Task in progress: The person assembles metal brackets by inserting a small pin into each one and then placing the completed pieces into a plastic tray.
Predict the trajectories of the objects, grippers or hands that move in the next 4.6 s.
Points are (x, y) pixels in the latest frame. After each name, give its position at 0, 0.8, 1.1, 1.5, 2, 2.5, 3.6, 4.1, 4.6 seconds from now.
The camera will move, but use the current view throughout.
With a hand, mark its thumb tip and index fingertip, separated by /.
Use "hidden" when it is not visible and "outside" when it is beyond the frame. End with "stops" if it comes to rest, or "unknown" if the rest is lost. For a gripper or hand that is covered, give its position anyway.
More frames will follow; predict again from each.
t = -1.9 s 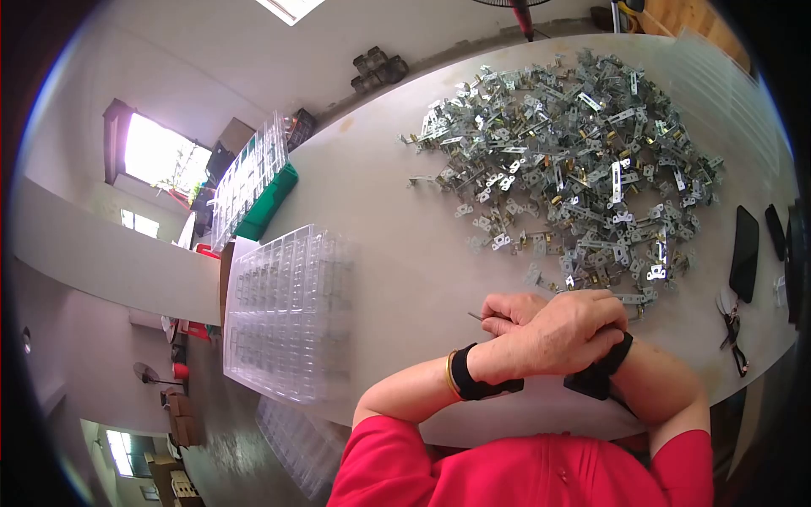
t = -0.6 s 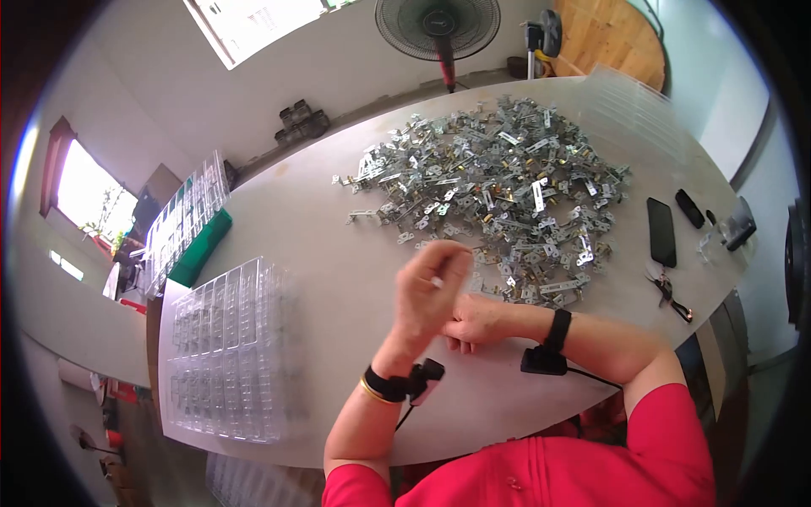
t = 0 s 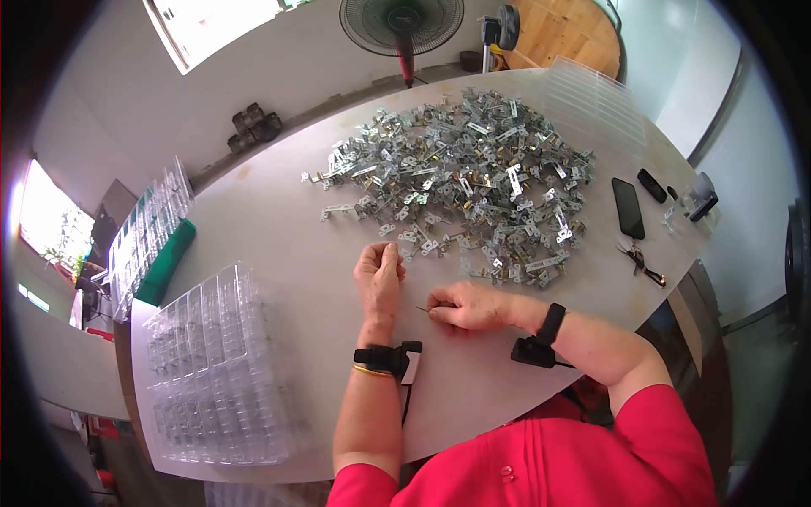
thin metal pin: (423, 308) (420, 308) (421, 314) (456, 279) (501, 232) (505, 221) (530, 270) (511, 272) (494, 269)
metal bracket: hidden hidden hidden hidden hidden hidden (531, 280) (523, 287) (507, 292)
metal bracket: hidden hidden hidden (471, 264) (471, 264) (471, 264) (471, 264) (458, 266) (450, 266)
right hand: (433, 315)/(435, 318) (429, 312)/(433, 315) (431, 318)/(435, 317) (475, 221)/(479, 220) (510, 230)/(517, 226) (514, 214)/(522, 211) (544, 265)/(547, 255) (526, 267)/(526, 259) (508, 264)/(508, 257)

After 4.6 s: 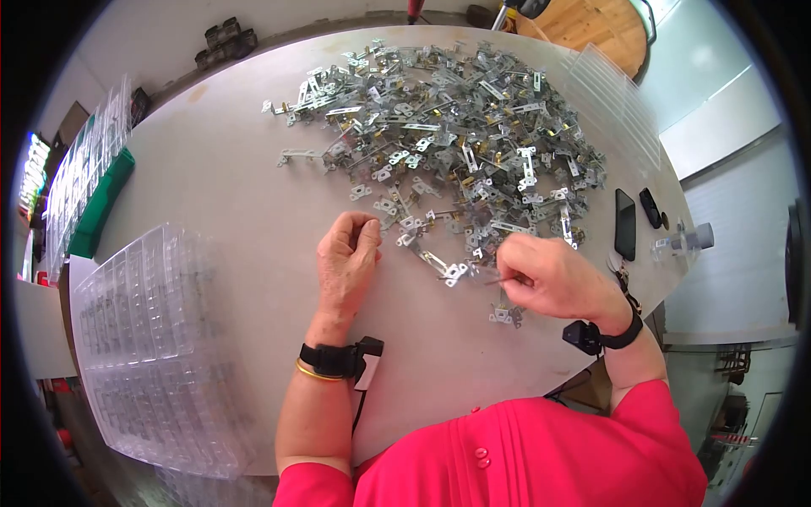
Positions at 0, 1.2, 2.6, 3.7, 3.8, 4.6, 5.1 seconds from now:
thin metal pin: (495, 281) (513, 323) hidden (423, 179) (419, 186) (415, 207) (410, 212)
metal bracket with brass fitting: hidden hidden (409, 217) (393, 237) (394, 237) (376, 241) (379, 246)
metal bracket: (444, 267) (437, 288) stops
left hand: (376, 222)/(377, 226) (375, 221)/(377, 224) (401, 247)/(408, 226) (381, 231)/(400, 241) (381, 231)/(401, 241) (374, 219)/(393, 239) (375, 220)/(389, 236)
right hand: (513, 279)/(517, 272) (525, 320)/(524, 313) (417, 222)/(421, 210) (431, 193)/(429, 192) (429, 197)/(426, 196) (433, 212)/(432, 207) (427, 220)/(428, 214)

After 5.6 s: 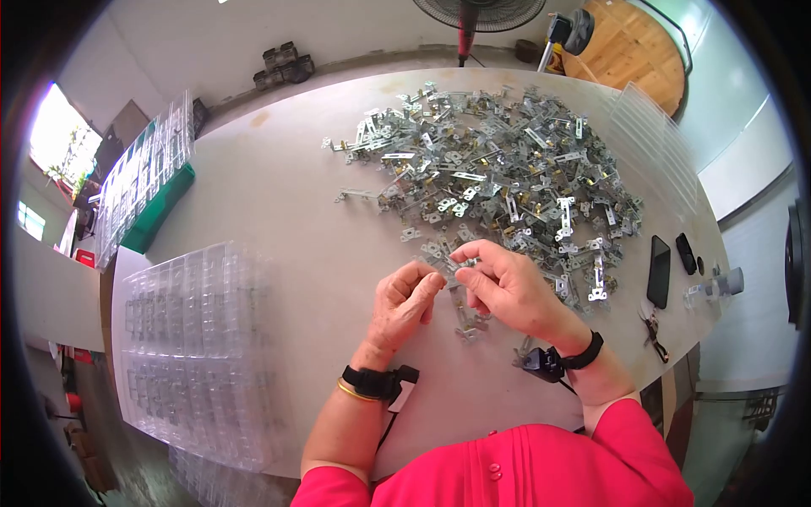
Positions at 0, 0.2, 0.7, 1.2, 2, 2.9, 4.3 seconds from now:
thin metal pin: (452, 264) (453, 270) (463, 270) (470, 265) (468, 272) (482, 256) (481, 258)
metal bracket with brass fitting: (442, 281) (448, 284) (454, 291) (428, 287) (450, 285) (461, 296) (433, 276)
left hand: (437, 274)/(440, 285) (444, 280)/(444, 290) (457, 290)/(453, 296) (425, 266)/(438, 281) (437, 273)/(446, 285) (458, 295)/(461, 308) (424, 273)/(440, 266)
right hand: (464, 275)/(462, 260) (463, 278)/(460, 275) (473, 271)/(476, 276) (484, 266)/(483, 272) (483, 278)/(484, 271) (487, 268)/(487, 273) (486, 269)/(485, 273)

